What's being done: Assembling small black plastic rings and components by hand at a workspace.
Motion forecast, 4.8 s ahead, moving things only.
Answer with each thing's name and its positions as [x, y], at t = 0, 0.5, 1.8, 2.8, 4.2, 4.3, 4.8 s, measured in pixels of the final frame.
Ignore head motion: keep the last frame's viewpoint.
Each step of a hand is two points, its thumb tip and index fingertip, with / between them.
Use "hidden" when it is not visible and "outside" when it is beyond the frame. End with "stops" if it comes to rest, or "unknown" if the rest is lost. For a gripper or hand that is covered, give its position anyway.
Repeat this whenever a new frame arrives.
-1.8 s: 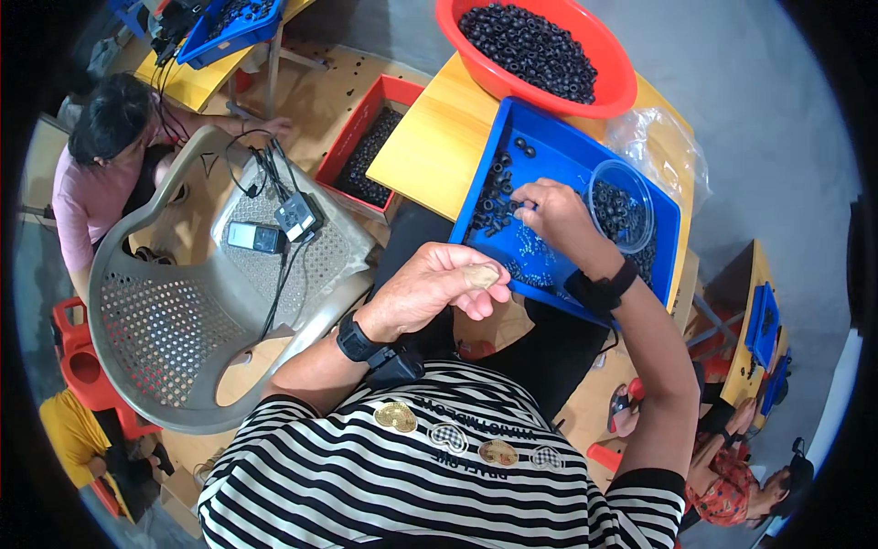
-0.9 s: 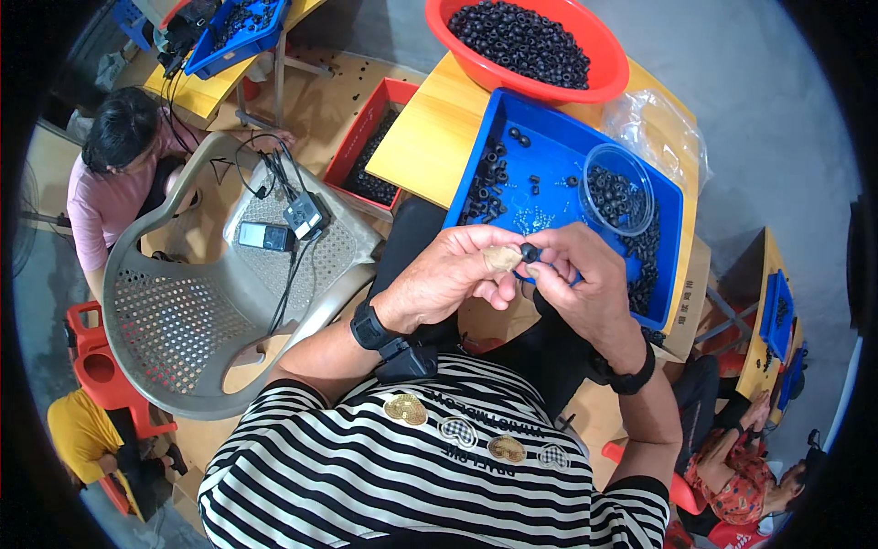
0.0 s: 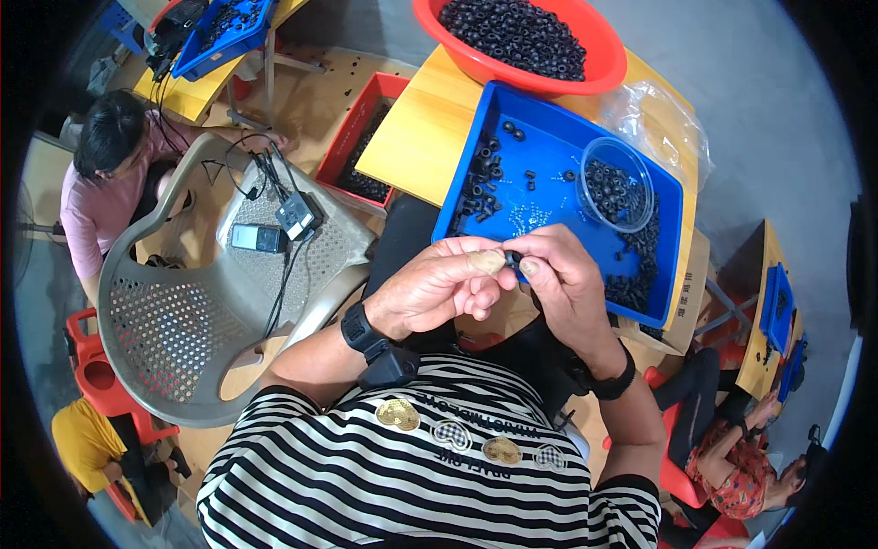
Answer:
black plastic ring housing: [513, 259] [482, 254] [510, 262] [508, 260] [496, 265] [498, 265] [510, 263]
left hand: [490, 248]/[510, 252] [469, 255]/[489, 245] [498, 274]/[517, 251] [489, 264]/[512, 255] [480, 264]/[501, 259] [480, 264]/[503, 259] [492, 267]/[516, 256]
right hand: [525, 262]/[515, 246] [571, 248]/[565, 230] [526, 279]/[531, 266] [521, 277]/[527, 257] [594, 278]/[595, 263] [589, 275]/[590, 260] [576, 268]/[575, 248]

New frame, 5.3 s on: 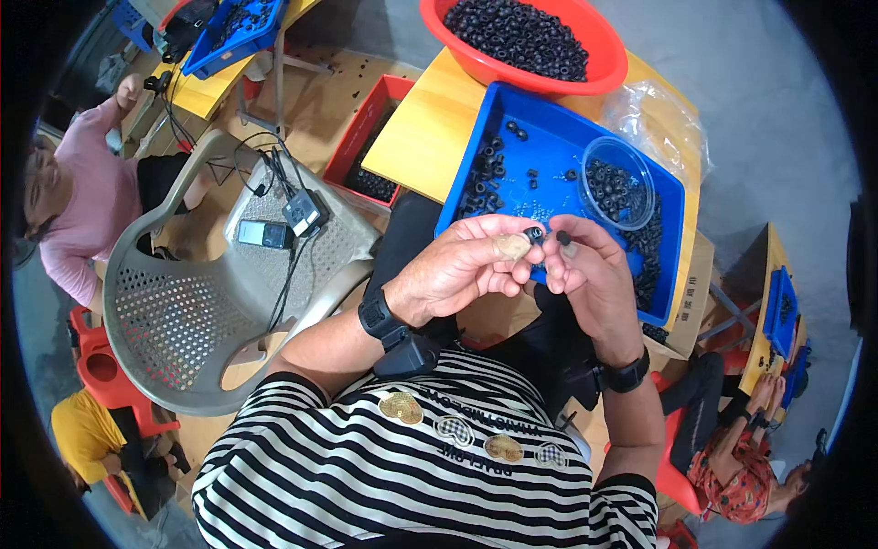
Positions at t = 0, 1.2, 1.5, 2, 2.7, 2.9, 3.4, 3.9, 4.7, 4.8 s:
black plastic ring housing: [534, 235] [537, 214] [534, 218] [536, 226] [539, 237] [538, 240] [533, 239] [537, 243] [532, 250] [531, 251]
small black plastic plug: [564, 237] [573, 257] [569, 256] [561, 252] [557, 259] [559, 262] [564, 247] [556, 249] [544, 254] [542, 255]
left hand: [516, 236]/[540, 230] [523, 218]/[540, 210] [516, 221]/[538, 213] unknown
right hand: [567, 244]/[554, 220] [592, 234]/[577, 222] [583, 253]/[570, 224] [576, 249]/[569, 226] [549, 269]/[571, 234] [550, 270]/[562, 245] [570, 260]/[564, 232] [555, 261]/[557, 237] [549, 261]/[544, 242] [547, 263]/[541, 243]

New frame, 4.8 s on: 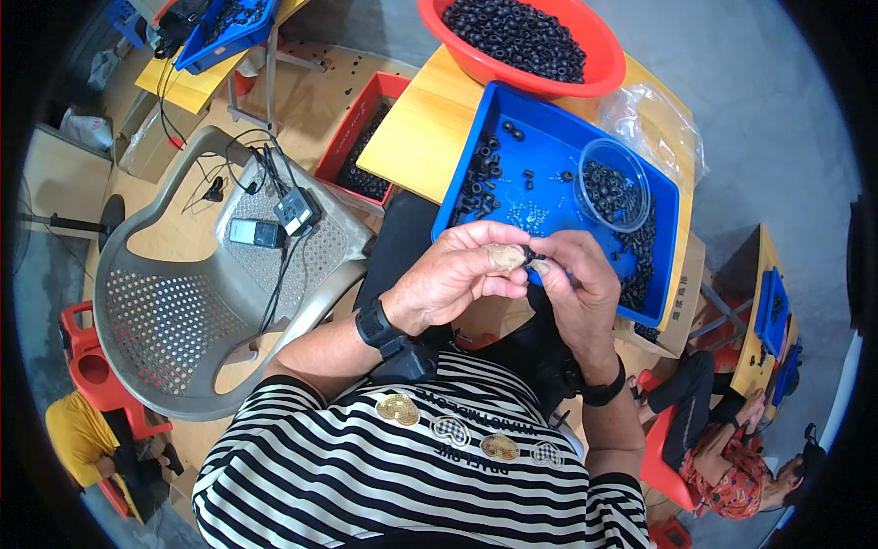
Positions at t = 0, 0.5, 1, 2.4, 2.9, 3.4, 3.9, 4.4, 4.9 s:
black plastic ring housing: [528, 253] [531, 252] [535, 234] hidden [544, 242] [541, 249] [550, 241] [581, 225] [608, 211]
left hand: [509, 250]/[525, 238] [517, 247]/[526, 236] [516, 233]/[527, 216] [535, 232]/[547, 256] [534, 245]/[545, 269] [531, 257]/[542, 274] [539, 237]/[550, 248] [561, 224]/[572, 216] [495, 192]/[522, 202]
right hand: [544, 264]/[539, 245] [542, 263]/[535, 242] [528, 259]/[540, 223] [518, 250]/[544, 230] [521, 254]/[548, 216] [509, 262]/[537, 231] [528, 244]/[544, 229] [517, 249]/[538, 243] [592, 218]/[604, 195]

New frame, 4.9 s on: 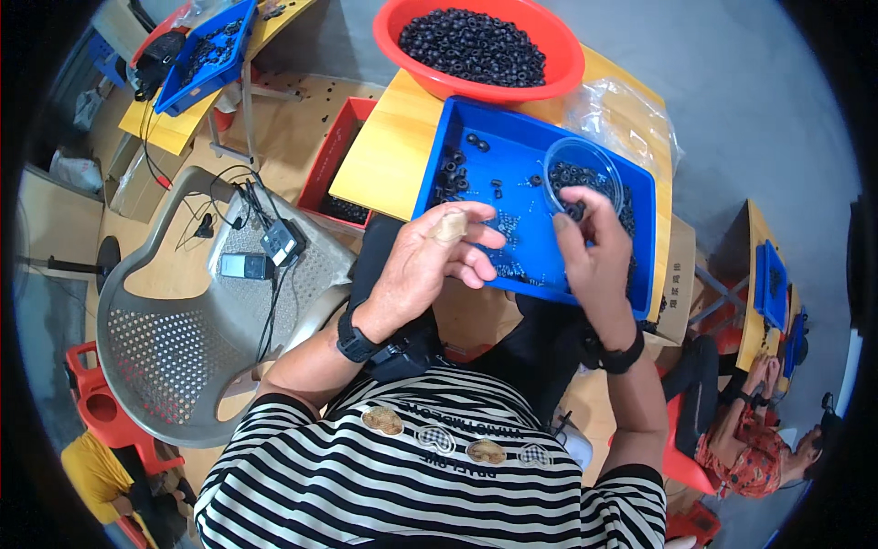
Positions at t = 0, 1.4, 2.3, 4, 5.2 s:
left hand: [452, 206]/[487, 212] [452, 235]/[467, 218] [512, 240]/[517, 246] [502, 231]/[510, 240] [491, 225]/[509, 218]
right hand: [560, 219]/[569, 194] [533, 229]/[530, 221] [532, 250]/[538, 240] [518, 246]/[528, 235] [511, 244]/[521, 235]

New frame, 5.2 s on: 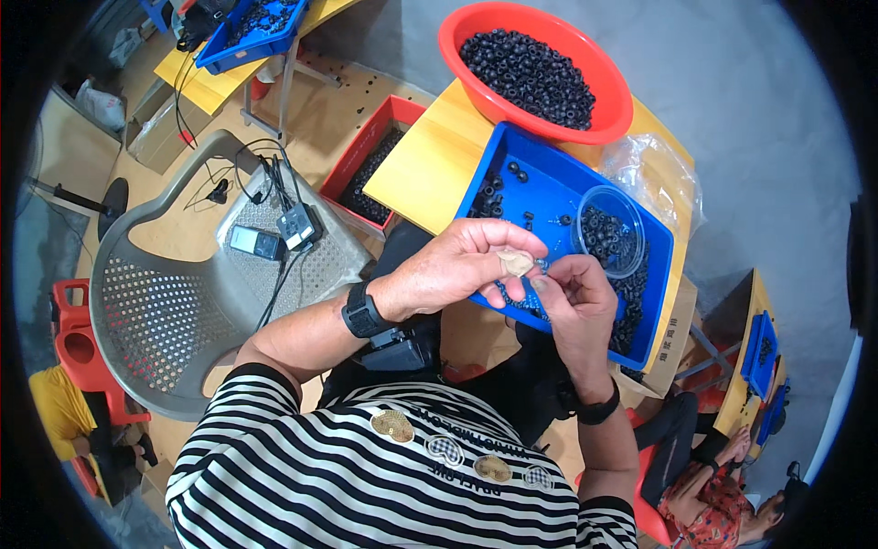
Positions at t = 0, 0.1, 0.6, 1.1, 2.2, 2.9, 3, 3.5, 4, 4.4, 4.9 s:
tiny metal pin: [540, 265] [542, 262] [531, 273] [529, 276] [522, 281] hidden hidden hidden hidden hidden hidden
left hand: [525, 258]/[541, 254] [529, 254]/[541, 254] [521, 267]/[527, 258] [517, 278]/[524, 260] [511, 275]/[517, 274] [513, 279]/[508, 293] [513, 280]/[510, 294] [516, 288]/[517, 295] [514, 292]/[523, 288] [489, 268]/[504, 257] [474, 264]/[489, 257]
right hand: [538, 279]/[549, 272] [538, 277]/[551, 271] [527, 288]/[539, 281] [540, 276]/[534, 276] [513, 299]/[524, 274] [522, 293]/[512, 275] [525, 291]/[515, 273] [537, 285]/[527, 269] [535, 294]/[533, 278] [597, 275]/[600, 274] [556, 288]/[560, 267]

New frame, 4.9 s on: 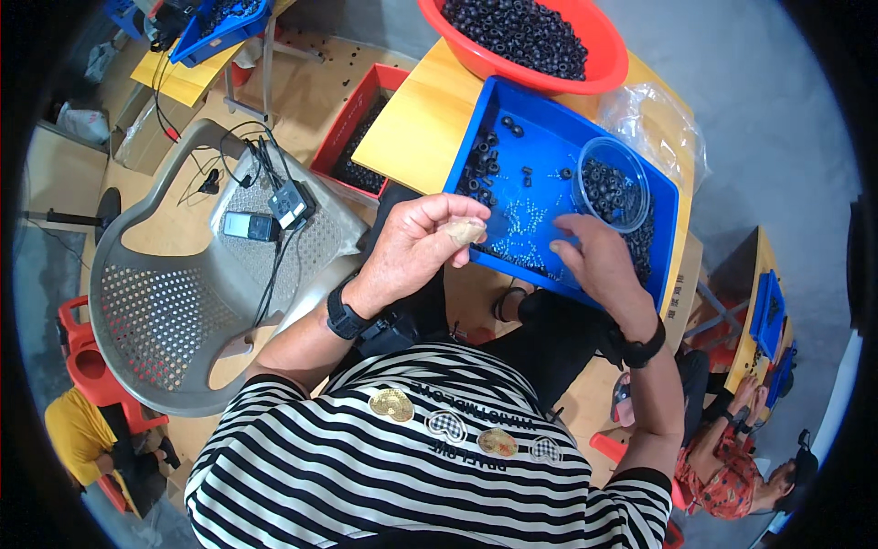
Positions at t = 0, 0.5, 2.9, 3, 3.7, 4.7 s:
black plastic ring housing: [527, 172] hidden [491, 208] [486, 207] [479, 233] [517, 259]
left hand: [472, 225]/[487, 217] [474, 229]/[488, 220] [486, 218]/[500, 204] [480, 218]/[495, 203] [474, 246]/[488, 220] [511, 281]/[522, 249]
right hand: [560, 246]/[562, 223] [533, 185]/[529, 174] [570, 215]/[562, 206] [580, 216]/[569, 213] [572, 275]/[567, 265] [544, 279]/[550, 266]

